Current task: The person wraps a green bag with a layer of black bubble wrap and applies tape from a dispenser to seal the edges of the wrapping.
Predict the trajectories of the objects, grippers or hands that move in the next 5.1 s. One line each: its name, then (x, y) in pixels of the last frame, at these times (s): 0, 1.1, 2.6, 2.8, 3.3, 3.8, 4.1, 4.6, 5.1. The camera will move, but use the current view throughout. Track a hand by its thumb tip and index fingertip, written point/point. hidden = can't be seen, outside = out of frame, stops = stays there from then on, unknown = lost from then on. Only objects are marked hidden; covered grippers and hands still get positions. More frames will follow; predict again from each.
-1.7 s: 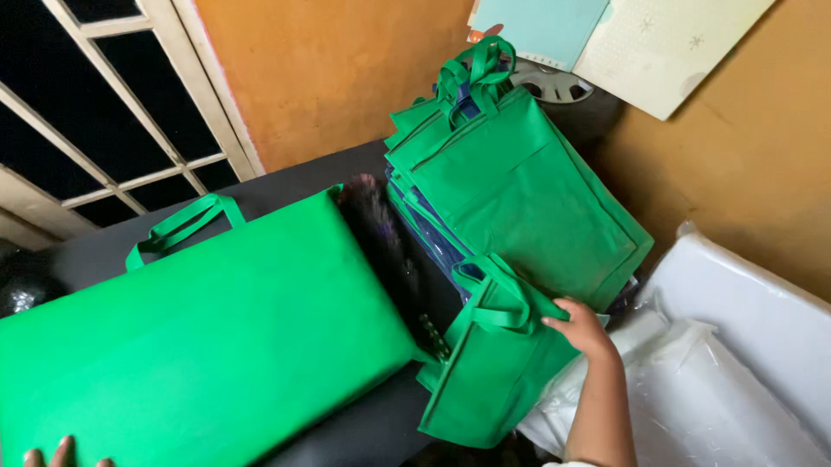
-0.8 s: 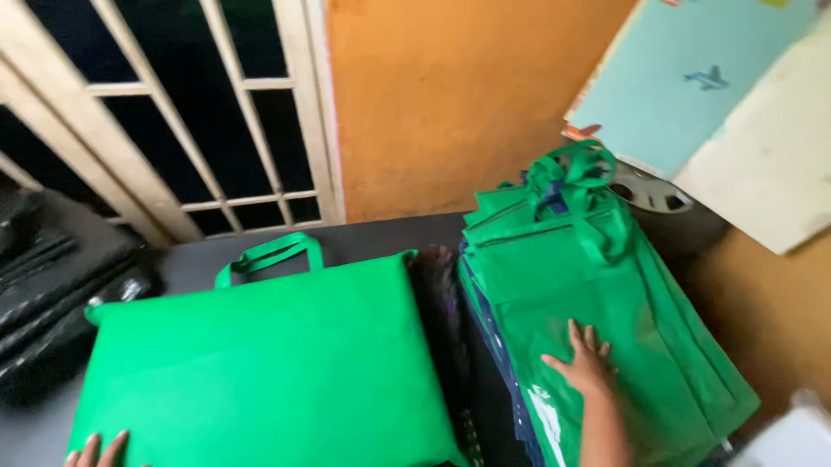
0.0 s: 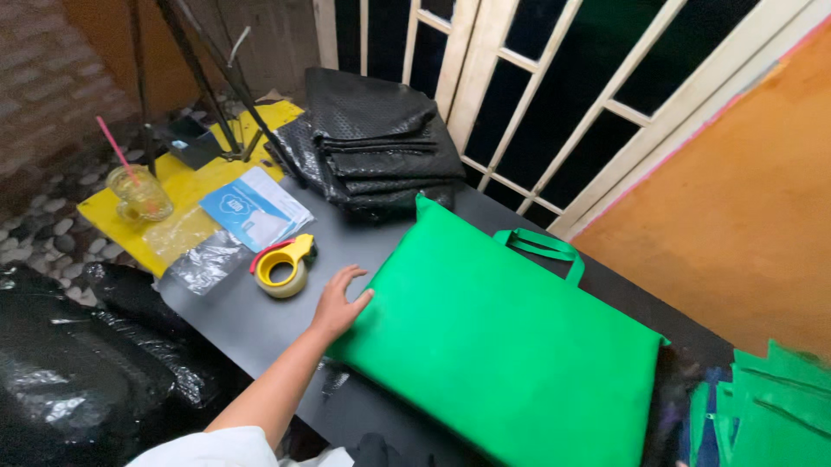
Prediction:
yellow tape dispenser: (282, 267) (210, 233) (196, 230) (196, 230) (196, 230) (196, 230) (196, 230) (196, 230) hidden
black bubble wrap sheet: (370, 114) (370, 114) (301, 146) (303, 182) (292, 238) (324, 284) (300, 279) (322, 308) (309, 239)
left hand: (371, 292)/(367, 273) (243, 265)/(222, 257) (242, 183)/(247, 181) (237, 215)/(255, 211) (209, 251)/(217, 255) (217, 273)/(228, 262) (246, 268)/(233, 233) (280, 333)/(316, 307) (214, 199)/(204, 202)
right hand: (612, 455)/(641, 428) (485, 396)/(515, 367) (486, 388)/(516, 364) (426, 338)/(462, 304) (362, 328)/(329, 297) (458, 281)/(490, 274) (373, 341)/(385, 323) (415, 305)/(379, 302) (454, 252)/(467, 234)

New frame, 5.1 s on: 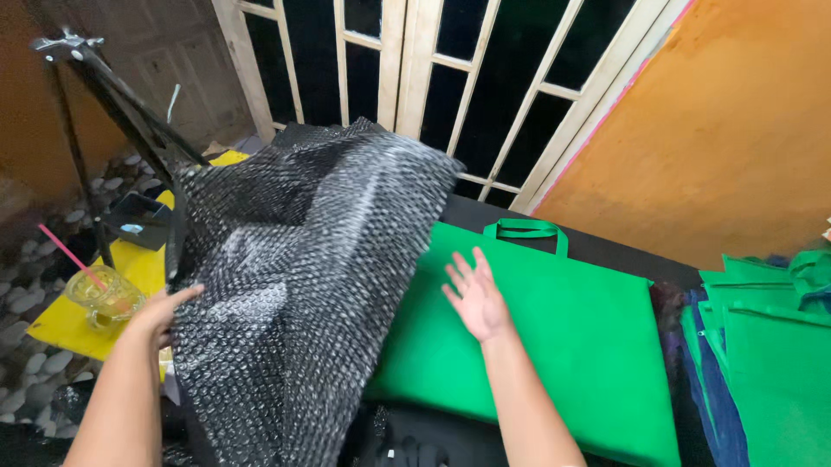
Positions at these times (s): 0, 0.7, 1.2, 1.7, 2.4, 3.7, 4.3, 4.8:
filled green bag: (532, 337) (532, 337) (532, 337) (507, 333) (593, 376) (748, 434) stops
black bubble wrap sheet: (299, 292) (296, 298) (290, 276) (290, 276) (290, 276) (258, 320) (428, 369) (436, 367)
left hand: (204, 285)/(189, 291) (236, 326)/(228, 277) (227, 278)/(198, 248) (410, 337)/(382, 307) (487, 401)/(466, 376) (379, 382)/(372, 364) (471, 396)/(462, 356) (371, 379)/(348, 345)
right hand: (477, 271)/(477, 249) (321, 368)/(327, 350) (371, 353)/(367, 327) (648, 423)/(683, 425) outside (674, 442)/(699, 415) (561, 412)/(562, 385) (503, 387)/(501, 356)

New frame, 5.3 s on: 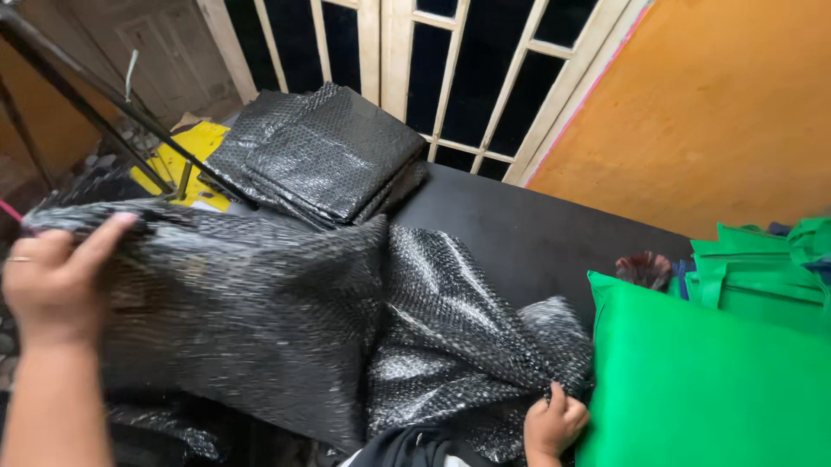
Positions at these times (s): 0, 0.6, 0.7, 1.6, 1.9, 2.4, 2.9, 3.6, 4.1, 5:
filled green bag: (727, 396) (727, 396) (727, 396) (727, 396) (727, 396) (727, 396) (727, 396) (773, 444) (792, 454) (736, 434)
black bubble wrap sheet: (351, 331) (367, 320) (373, 320) (353, 272) (357, 271) (351, 268) (362, 280) (375, 266) (431, 283) (410, 286)
left hand: (84, 238)/(119, 210) (307, 258)/(276, 215) (315, 293)/(290, 231) (264, 215)/(227, 158) (283, 227)/(258, 195) (327, 363)/(317, 306) (323, 348)/(308, 300) (462, 369)/(454, 330) (582, 437)/(595, 376) (583, 376)/(552, 356)
right hand: (551, 400)/(553, 384) (496, 298)/(536, 279) (479, 317)/(504, 298) (506, 270)/(546, 271) (496, 277)/(541, 255) (428, 368)/(442, 322) (464, 360)/(476, 313) (586, 367)/(619, 371) (689, 379)/(705, 406) (581, 361)/(588, 377)

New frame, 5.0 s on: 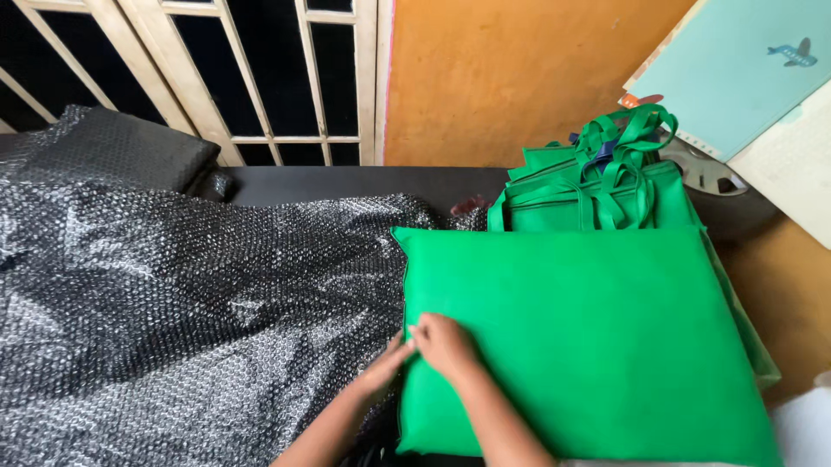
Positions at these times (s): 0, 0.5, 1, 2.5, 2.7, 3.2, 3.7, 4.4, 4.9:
filled green bag: (571, 337) (566, 335) (478, 318) (198, 349) (198, 349) (198, 349) (198, 349) (226, 347) (257, 343)
black bubble wrap sheet: (182, 324) (182, 324) (182, 324) (417, 306) (430, 326) (448, 328) (462, 315) (434, 304) (434, 304)
left hand: (414, 342)/(400, 330) (430, 354)/(417, 322) (287, 374)/(289, 335) (278, 451)/(294, 399) (272, 437)/(292, 403) (274, 457)/(292, 405) (289, 454)/(292, 396) (63, 447)/(24, 434) (31, 448)/(24, 436)
right hand: (411, 328)/(422, 341) (719, 335)/(734, 382) (661, 330)/(657, 374) (485, 386)/(497, 371) (556, 373)/(559, 354) (545, 317)/(534, 326) (571, 315)/(598, 294) (490, 320)/(485, 285) (369, 355)/(382, 328)

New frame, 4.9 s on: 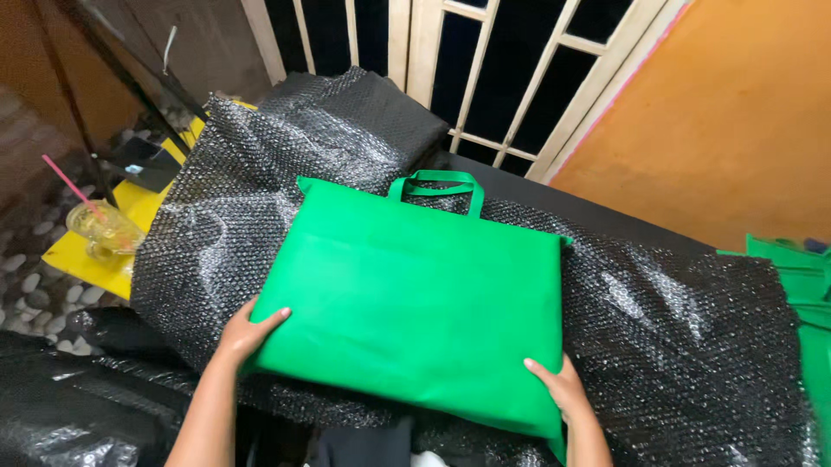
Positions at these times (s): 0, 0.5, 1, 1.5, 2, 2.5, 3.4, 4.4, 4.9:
filled green bag: (415, 305) (501, 313) stops
black bubble wrap sheet: (610, 344) (218, 252) (231, 255) (250, 245) (282, 283) (315, 283) (342, 279) (344, 299) (346, 295)
left hand: (286, 312)/(274, 300) (160, 326)/(153, 339) (183, 336)/(185, 354) (214, 385)/(188, 379) (273, 396)/(285, 375) (253, 407)/(250, 383) (260, 375)/(271, 333) (263, 402)/(254, 379) (234, 405)/(234, 405)
right hand: (529, 363)/(541, 344) (500, 299)/(530, 273) (322, 170)/(333, 142) (343, 156)/(338, 154) (215, 163)/(284, 109) (343, 188)/(372, 157) (396, 222)/(425, 215) (402, 228)/(396, 218) (397, 238)/(407, 207)

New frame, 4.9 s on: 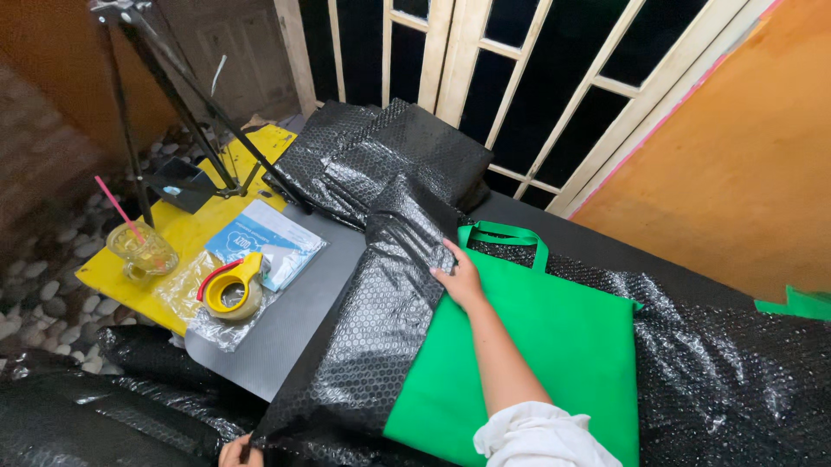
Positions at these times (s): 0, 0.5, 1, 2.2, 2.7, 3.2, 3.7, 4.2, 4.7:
black bubble wrap sheet: (377, 324) (381, 318) (395, 308) (757, 464) outside (520, 368) stops
left hand: (256, 433)/(256, 433) (314, 409)/(305, 387) (394, 421)/(396, 360) (428, 401)/(409, 332) (440, 403)/(418, 333) (484, 348)/(453, 336) (461, 330)/(441, 334) stops
right hand: (431, 269)/(442, 239) (431, 273)/(451, 242) (448, 344)/(453, 307) outside outside (439, 406)/(446, 373) outside outside (641, 443)/(618, 455)

